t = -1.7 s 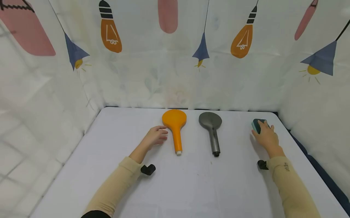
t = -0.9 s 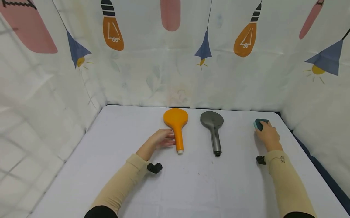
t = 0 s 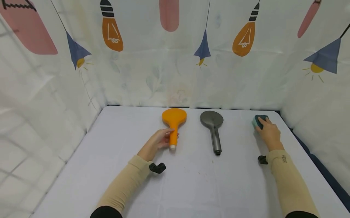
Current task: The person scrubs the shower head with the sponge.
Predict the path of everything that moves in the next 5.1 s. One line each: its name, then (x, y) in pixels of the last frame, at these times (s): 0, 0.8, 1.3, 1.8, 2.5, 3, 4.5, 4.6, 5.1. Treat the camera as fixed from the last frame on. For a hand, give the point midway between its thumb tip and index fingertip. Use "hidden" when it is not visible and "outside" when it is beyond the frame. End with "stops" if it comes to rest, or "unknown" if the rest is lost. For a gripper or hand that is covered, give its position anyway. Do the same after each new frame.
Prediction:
orange shower head: (174, 124) (172, 122) (173, 121) (173, 122) (178, 125) (178, 124) (183, 126) stops
green sponge: (260, 122) (252, 118) (239, 118) (214, 115) (199, 116) (194, 119) (201, 115) stops
left hand: (168, 131) (167, 133) (164, 135) (164, 137) (168, 141) (169, 141) (172, 142) stops
right hand: (255, 122) (246, 119) (235, 120) (210, 118) (194, 119) (188, 125) (195, 120) stops

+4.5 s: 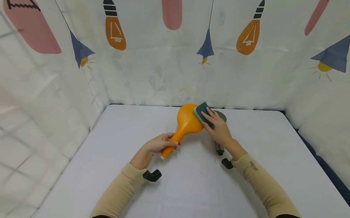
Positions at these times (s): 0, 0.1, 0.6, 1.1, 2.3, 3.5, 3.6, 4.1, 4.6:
orange shower head: (185, 125) (184, 125) (185, 124) (186, 125) (193, 127) (193, 128) (192, 128) (190, 124) (188, 123)
green sponge: (204, 114) (202, 115) (202, 113) (193, 119) (186, 120) (195, 112) (201, 109) (195, 115) (208, 112)
left hand: (174, 141) (174, 141) (174, 141) (176, 140) (181, 142) (183, 143) (182, 143) (180, 140) (178, 139)
right hand: (197, 119) (195, 121) (196, 120) (188, 126) (179, 128) (186, 118) (193, 112) (188, 122) (200, 116)

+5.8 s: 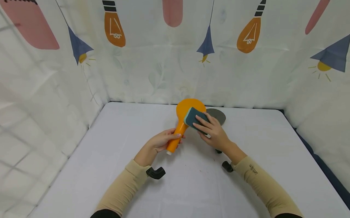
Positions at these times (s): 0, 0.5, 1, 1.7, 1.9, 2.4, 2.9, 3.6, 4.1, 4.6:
green sponge: (196, 120) (198, 117) (206, 114) (197, 117) (205, 113) (206, 111) (209, 111) (211, 111) (214, 110) (215, 105)
right hand: (192, 128) (193, 126) (198, 121) (193, 126) (199, 121) (201, 119) (204, 116) (207, 113) (214, 107) (215, 101)

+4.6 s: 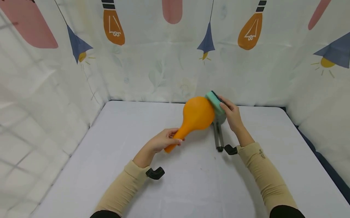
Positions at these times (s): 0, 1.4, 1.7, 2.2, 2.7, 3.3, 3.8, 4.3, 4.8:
orange shower head: (192, 120) (196, 126) (196, 126) (195, 125) (193, 123) (192, 120) stops
green sponge: (215, 104) (199, 101) (204, 99) (188, 111) (203, 102) (209, 103) (191, 118) (210, 103) (193, 112)
right hand: (215, 99) (189, 107) (193, 103) (180, 119) (196, 108) (202, 109) (186, 127) (203, 109) (188, 121)

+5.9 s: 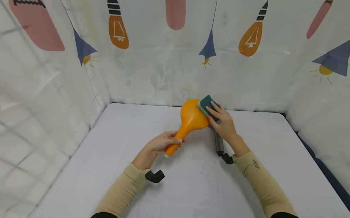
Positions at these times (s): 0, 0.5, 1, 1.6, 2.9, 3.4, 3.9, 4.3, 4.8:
orange shower head: (190, 121) (192, 128) (187, 122) stops
green sponge: (209, 108) (197, 114) (211, 110) (215, 115) (205, 114) (204, 111) (201, 111) (201, 111) (195, 111)
left hand: (178, 140) (182, 144) (178, 139) (174, 134) (177, 134) stops
right hand: (202, 114) (191, 119) (205, 115) (210, 118) (200, 119) (199, 117) (194, 119) (194, 118) (189, 120)

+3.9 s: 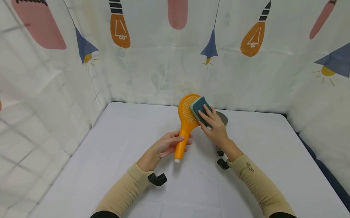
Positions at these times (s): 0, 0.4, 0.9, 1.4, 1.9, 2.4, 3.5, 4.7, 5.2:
green sponge: (202, 111) (202, 111) (196, 111) (191, 111) (203, 101) (183, 118) (195, 118) (192, 112) (212, 104)
right hand: (195, 119) (195, 118) (190, 120) (185, 119) (194, 108) (179, 127) (190, 128) (186, 120) (204, 110)

